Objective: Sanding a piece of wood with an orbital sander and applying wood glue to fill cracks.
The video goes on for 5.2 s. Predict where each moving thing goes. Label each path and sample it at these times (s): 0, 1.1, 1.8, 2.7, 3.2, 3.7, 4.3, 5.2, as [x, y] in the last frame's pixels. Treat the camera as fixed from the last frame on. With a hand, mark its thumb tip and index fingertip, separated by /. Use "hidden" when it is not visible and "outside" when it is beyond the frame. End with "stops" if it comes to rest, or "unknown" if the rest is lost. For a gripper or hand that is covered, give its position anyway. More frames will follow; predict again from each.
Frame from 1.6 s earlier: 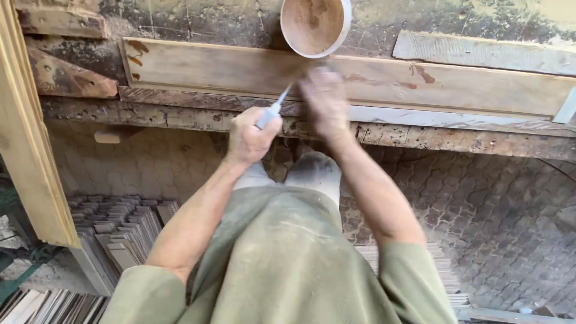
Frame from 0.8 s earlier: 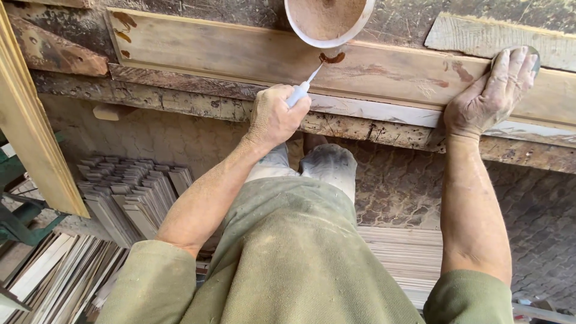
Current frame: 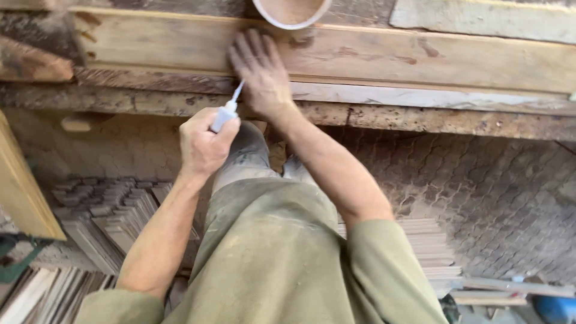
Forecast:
small white glue bottle: [224, 116] [458, 106] [446, 159] [398, 58] outside outside outside outside
white plastic tub of sawdust: [292, 7] [292, 7] [292, 7] [300, 22] outside outside outside outside
electric sander with yellow-rimmed disc: hidden hidden outside outside outside outside [536, 158] [466, 131]
worn sandpaper piece: hidden [498, 82] hidden [520, 206] outside stops
left hand: [233, 123]/[230, 118] [369, 107]/[353, 108] [314, 70]/[304, 44] [271, 32]/[260, 30] outside outside [438, 219]/[425, 184] [430, 196]/[411, 187]
right hand: [251, 75]/[237, 45] [475, 84]/[495, 68] [307, 118]/[307, 103] [486, 193]/[497, 185] outside [575, 146]/outside [539, 179]/[522, 164] [464, 154]/[451, 139]

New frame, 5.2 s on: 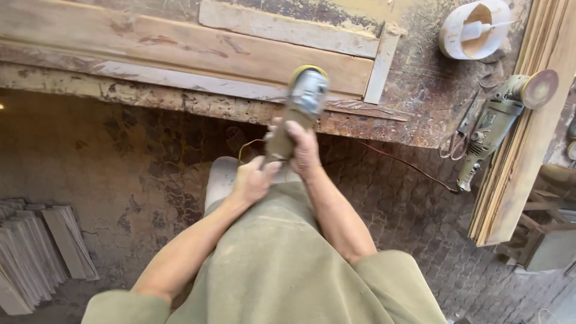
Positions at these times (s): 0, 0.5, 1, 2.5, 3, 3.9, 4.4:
electric sander with yellow-rimmed disc: [300, 110] [287, 92] [348, 97] [337, 109] [196, 85] [237, 84] [166, 72]
left hand: [280, 169]/[272, 167] [279, 149]/[271, 152] [316, 139]/[302, 149] [304, 147]/[293, 155] [180, 140]/[181, 153] [217, 135]/[216, 145] [164, 128]/[165, 147]
right hand: [287, 123]/[283, 115] [268, 107]/[274, 95] [329, 106]/[330, 98] [321, 115]/[321, 109] [170, 109]/[183, 98] [201, 97]/[214, 90] [136, 94]/[152, 81]

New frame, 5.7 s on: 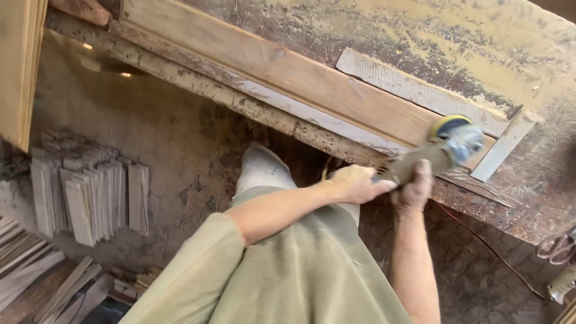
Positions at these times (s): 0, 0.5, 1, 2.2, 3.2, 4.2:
electric sander with yellow-rimmed disc: [433, 156] [199, 54] [62, 10] [124, 25] [145, 50] [258, 102]
left hand: [394, 185]/[370, 183] [213, 116]/[218, 135] [130, 91]/[146, 113] [157, 106]/[165, 126] [177, 123]/[185, 138] [250, 154]/[243, 163]
right hand: [425, 157]/[416, 151] [230, 90]/[243, 82] [97, 56]/[115, 46] [151, 75]/[165, 73] [182, 95]/[195, 89] [259, 135]/[270, 128]

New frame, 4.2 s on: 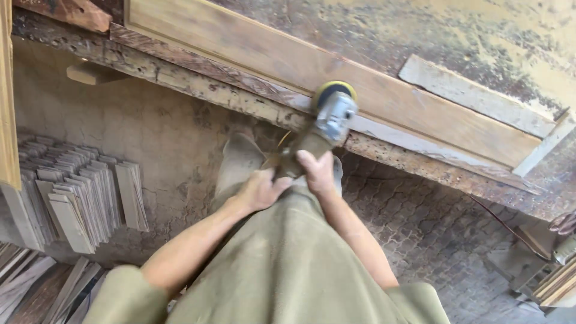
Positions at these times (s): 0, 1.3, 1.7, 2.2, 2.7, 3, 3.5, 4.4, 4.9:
small white glue bottle: hidden hidden outside outside outside outside outside [536, 270] [518, 261]
electric sander with yellow-rimmed disc: [323, 132] [384, 305] [506, 272] outside outside stops
left hand: [296, 177]/[279, 182] [245, 164]/[231, 151] [338, 188]/[323, 175] [330, 197]/[308, 182] [353, 207]/[331, 192] [385, 222]/[371, 208] [563, 281]/[552, 275] outside/[561, 305] [518, 271]/[526, 262]
right hand: [297, 153]/[304, 142] [352, 288]/[362, 277] [448, 244]/[466, 242] [515, 216]/[538, 202] outside outside outside outside outside

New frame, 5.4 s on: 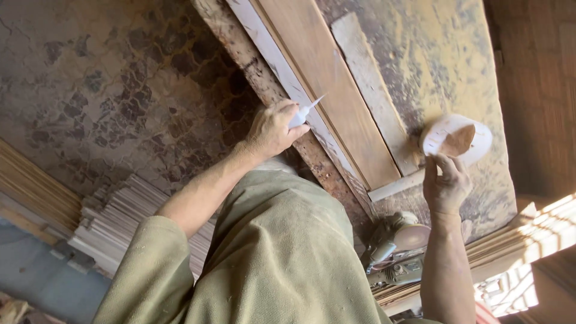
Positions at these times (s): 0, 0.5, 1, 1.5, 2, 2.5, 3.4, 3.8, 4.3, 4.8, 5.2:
small white glue bottle: [300, 116] [282, 52] [278, 43] [254, 4] outside outside outside outside outside outside outside
white plastic tub of sawdust: [457, 140] [433, 79] stops
left hand: [304, 124]/[296, 114] [285, 56]/[278, 52] [280, 47]/[276, 48] [256, 8]/[252, 7] outside outside outside outside outside outside outside
right hand: [432, 157]/[434, 155] [434, 98]/[435, 100] [426, 108]/[426, 113] [431, 88]/[428, 87] [426, 84]/[428, 83] [422, 84]/[425, 82] [233, 0]/outside [263, 38]/outside [270, 44]/[314, 6] outside [322, 101]/[364, 79]

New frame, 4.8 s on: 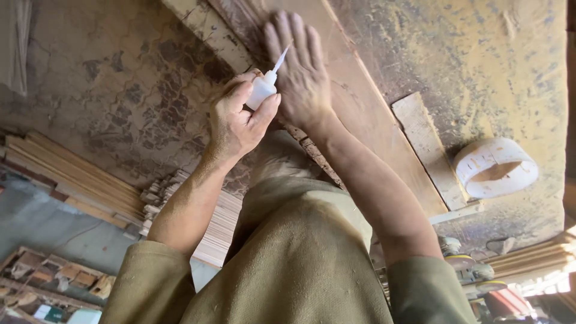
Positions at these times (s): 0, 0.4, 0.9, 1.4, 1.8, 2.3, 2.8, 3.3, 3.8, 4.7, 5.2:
small white glue bottle: [261, 91] [287, 97] [287, 106] [330, 136] [327, 135] [322, 131] [289, 101] [258, 90] [294, 194] [360, 171] [356, 179]
left hand: [278, 94]/[268, 89] [296, 103]/[286, 100] [297, 108]/[287, 109] [337, 142]/[328, 139] [334, 142]/[326, 141] [327, 137]/[320, 137] [300, 110]/[291, 104] [270, 98]/[265, 89] [307, 205]/[303, 191] [361, 179]/[349, 172] [358, 187]/[347, 178]
right hand: [268, 76]/[278, 26] [366, 174]/[412, 157] [366, 174]/[410, 158] [367, 177]/[411, 162] [366, 176]/[409, 162] [367, 176]/[410, 162] [364, 177]/[405, 162] [361, 177]/[402, 156] [303, 201]/[327, 186] [313, 222]/[313, 219] [321, 225]/[320, 222]

